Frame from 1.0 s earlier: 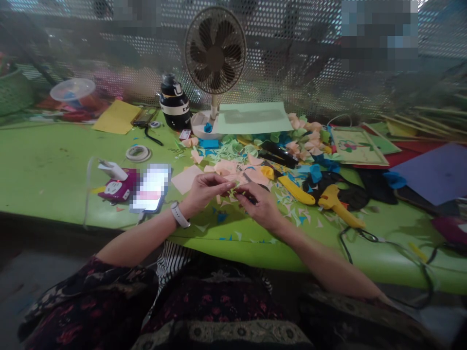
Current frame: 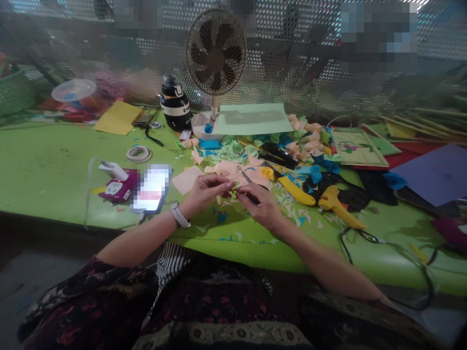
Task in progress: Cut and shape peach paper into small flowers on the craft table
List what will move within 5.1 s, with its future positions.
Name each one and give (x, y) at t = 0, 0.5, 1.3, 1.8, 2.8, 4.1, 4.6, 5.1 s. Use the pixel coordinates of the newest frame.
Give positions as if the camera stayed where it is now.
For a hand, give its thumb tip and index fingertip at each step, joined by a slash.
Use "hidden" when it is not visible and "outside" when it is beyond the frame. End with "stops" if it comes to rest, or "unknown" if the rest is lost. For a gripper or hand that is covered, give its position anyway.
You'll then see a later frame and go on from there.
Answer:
peach paper flower: (234, 186) (233, 186) (234, 186) (235, 186) (235, 186) (227, 177) (226, 177) (239, 185)
left hand: (235, 185)/(232, 186) (236, 188)/(233, 187) (234, 187)/(232, 187) (234, 187)/(230, 188) (236, 189)/(234, 187) (227, 178)/(225, 180) (225, 175)/(224, 175) (235, 192)/(238, 189)
right hand: (238, 195)/(234, 195) (237, 196)/(231, 193) (237, 195)/(232, 193) (237, 196)/(233, 192) (239, 197)/(233, 194) (238, 195)/(234, 194) (253, 187)/(254, 189) (246, 190)/(239, 184)

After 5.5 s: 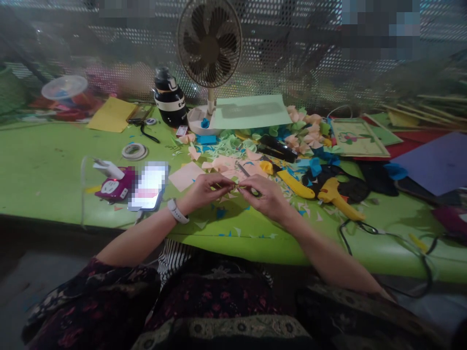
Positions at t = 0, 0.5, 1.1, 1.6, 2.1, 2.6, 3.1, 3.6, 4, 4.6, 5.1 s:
peach paper flower: (236, 183) (211, 168) (218, 167) (233, 175) (237, 177) (235, 178) (236, 177) (235, 178) (236, 178) (239, 180) (239, 181)
left hand: (233, 189)/(237, 186) (211, 166)/(203, 163) (218, 168)/(215, 168) (229, 180)/(228, 179) (231, 185)/(231, 185) (231, 187)/(232, 187) (231, 187)/(232, 187) (231, 188)/(232, 188) (231, 187)/(232, 188) (232, 190)/(234, 190) (233, 191)/(235, 191)
right hand: (240, 189)/(236, 188) (239, 186)/(237, 187) (238, 186)/(236, 188) (242, 182)/(241, 182) (242, 182)/(240, 182) (242, 185)/(237, 184) (241, 185)/(237, 184) (241, 186)/(235, 185) (240, 189)/(236, 184) (243, 185)/(240, 175) (243, 185)/(238, 177)

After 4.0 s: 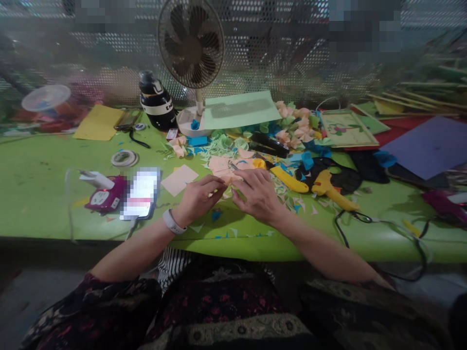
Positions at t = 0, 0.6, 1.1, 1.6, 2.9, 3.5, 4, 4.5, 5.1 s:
peach paper flower: (229, 179) (231, 181) (232, 181) (232, 181) (230, 172) (242, 161) (287, 133) hidden hidden
left hand: (224, 188)/(225, 189) (225, 191)/(227, 190) (227, 192)/(228, 191) (227, 192)/(228, 192) (219, 184)/(223, 182) (215, 178)/(222, 172) (213, 177)/(219, 172) (209, 172)/(214, 167) (199, 160)/(202, 157)
right hand: (233, 189)/(230, 185) (236, 185)/(232, 176) (236, 185)/(231, 178) (236, 185)/(231, 179) (239, 176)/(238, 176) (252, 164)/(250, 163) (300, 137)/(299, 134) unknown

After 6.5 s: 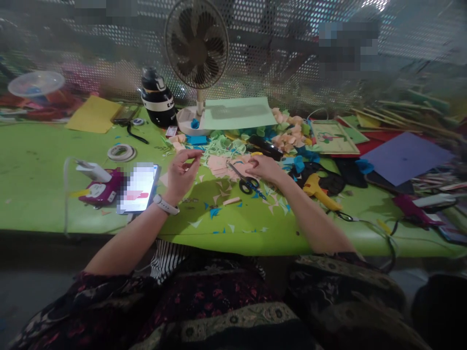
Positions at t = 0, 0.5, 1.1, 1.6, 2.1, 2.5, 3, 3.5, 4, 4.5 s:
left hand: (200, 158)/(203, 154) (203, 161)/(207, 157) (204, 163)/(209, 159) (207, 164)/(210, 158) (216, 168)/(218, 170) (216, 167)/(223, 169) (222, 176)/(227, 176) (223, 175)/(227, 177) (223, 175)/(226, 175) (224, 179)/(224, 171)
right hand: (247, 171)/(248, 165) (247, 171)/(250, 163) (254, 161)/(253, 160) (266, 149)/(255, 138) (238, 177)/(225, 165) (228, 174)/(227, 176) (226, 175)/(232, 179) (225, 175)/(233, 179) (229, 171)/(236, 173) (227, 172)/(234, 176)

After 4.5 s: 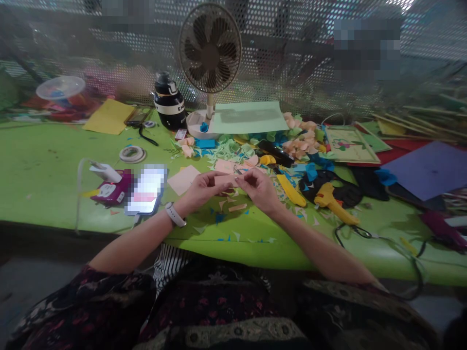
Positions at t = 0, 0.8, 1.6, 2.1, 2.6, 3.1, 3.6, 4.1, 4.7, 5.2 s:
left hand: (231, 185)/(231, 177) (229, 186)/(226, 172) (231, 190)/(230, 175) (228, 190)/(227, 174) (225, 172)/(226, 178) (224, 175)/(223, 182) (228, 185)/(221, 189) (228, 188)/(221, 189) (229, 187)/(226, 189) (230, 190)/(233, 190)
right hand: (234, 179)/(242, 182) (235, 189)/(241, 192) (231, 192)/(235, 194) (237, 193)/(238, 195) (234, 185)/(234, 189) (241, 185)/(234, 173) (236, 193)/(227, 192) (234, 196)/(222, 196) (233, 185)/(233, 186) (232, 184)/(237, 188)

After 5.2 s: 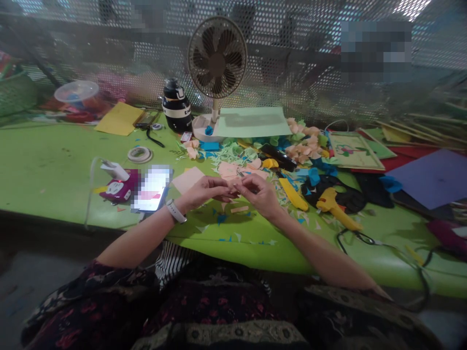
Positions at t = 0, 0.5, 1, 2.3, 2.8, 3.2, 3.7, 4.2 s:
black-handled scissors: (244, 176) (244, 176) (244, 176) (244, 176) (244, 176) (253, 186) (256, 189) (258, 190)
left hand: (233, 191)/(236, 191) (235, 190)/(238, 192) (234, 189)/(238, 193) (236, 193)/(229, 198) (227, 175)/(224, 179) stops
right hand: (235, 185)/(240, 190) (236, 187)/(240, 191) (236, 186)/(242, 188) (232, 188)/(242, 196) (255, 189)/(259, 188) (258, 197)/(262, 191) (263, 198)/(268, 192) (276, 204)/(281, 204)

